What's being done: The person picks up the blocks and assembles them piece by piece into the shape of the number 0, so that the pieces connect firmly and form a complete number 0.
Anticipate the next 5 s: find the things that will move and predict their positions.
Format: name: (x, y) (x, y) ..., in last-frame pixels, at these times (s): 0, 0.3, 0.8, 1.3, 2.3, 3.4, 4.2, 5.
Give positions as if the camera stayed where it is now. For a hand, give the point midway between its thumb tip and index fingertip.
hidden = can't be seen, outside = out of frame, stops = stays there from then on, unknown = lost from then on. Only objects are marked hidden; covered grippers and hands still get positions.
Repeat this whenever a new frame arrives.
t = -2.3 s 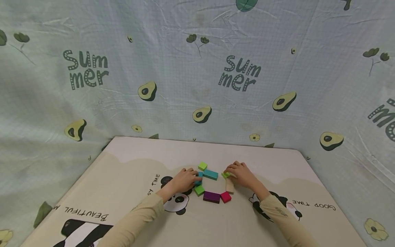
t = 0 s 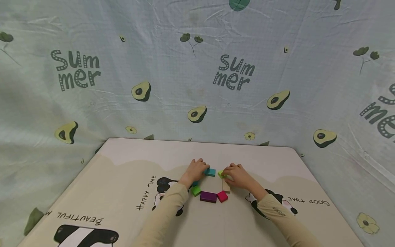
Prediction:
left hand: (204, 171) (205, 169) (207, 167) (208, 167) (205, 164) (196, 163) (200, 165) (199, 166)

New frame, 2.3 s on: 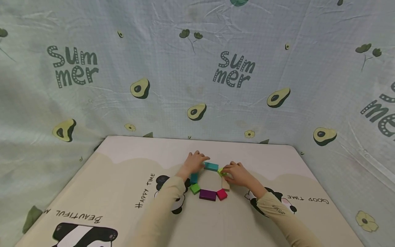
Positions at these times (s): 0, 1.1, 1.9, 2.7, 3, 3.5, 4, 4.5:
left hand: (205, 163) (196, 161) (199, 163) stops

